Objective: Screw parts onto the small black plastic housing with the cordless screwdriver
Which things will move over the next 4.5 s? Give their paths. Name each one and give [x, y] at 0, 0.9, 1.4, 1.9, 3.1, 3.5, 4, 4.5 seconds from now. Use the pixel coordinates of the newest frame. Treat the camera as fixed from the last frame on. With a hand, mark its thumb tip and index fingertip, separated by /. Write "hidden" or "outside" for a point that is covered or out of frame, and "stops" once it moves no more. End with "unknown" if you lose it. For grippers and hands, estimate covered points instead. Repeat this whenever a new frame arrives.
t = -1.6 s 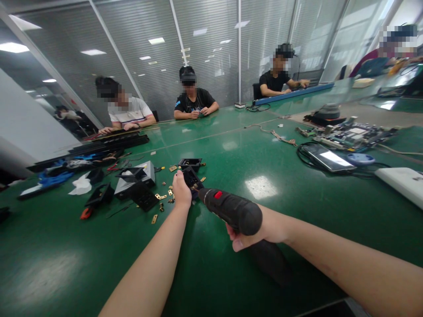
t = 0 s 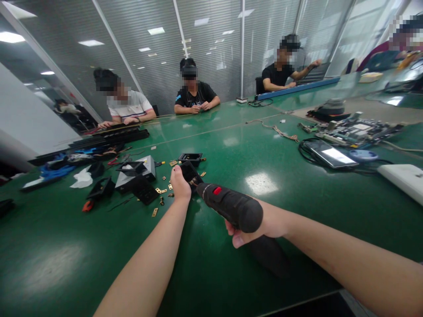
right hand: [231, 260]/[229, 231] [229, 254]/[232, 229] [229, 254]/[232, 230] [228, 251]/[227, 227] [229, 250]/[230, 226] [232, 250]/[220, 220] [232, 251]/[222, 221] [230, 249]/[223, 223]

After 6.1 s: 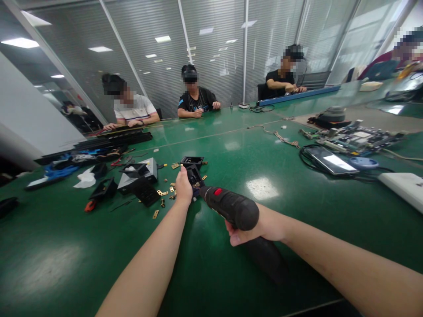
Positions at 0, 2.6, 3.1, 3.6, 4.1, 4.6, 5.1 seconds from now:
right hand: [228, 253]/[231, 232] [230, 256]/[231, 234] [231, 257]/[229, 231] [229, 257]/[233, 232] [229, 254]/[215, 213] [230, 265]/[212, 193] [228, 255]/[213, 189]

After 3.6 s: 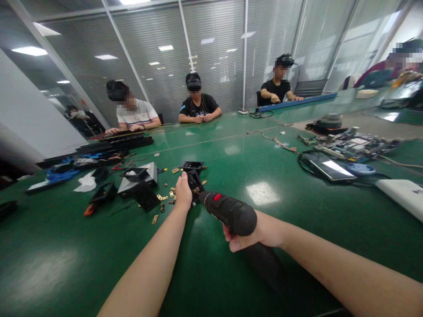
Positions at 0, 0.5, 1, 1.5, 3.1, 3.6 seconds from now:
black cordless screwdriver: [230, 212] [230, 212] [229, 212] [231, 211] hidden [233, 226]
right hand: [228, 264]/[232, 238] [228, 261]/[214, 218] [229, 271]/[211, 198] [227, 261]/[213, 194] unknown

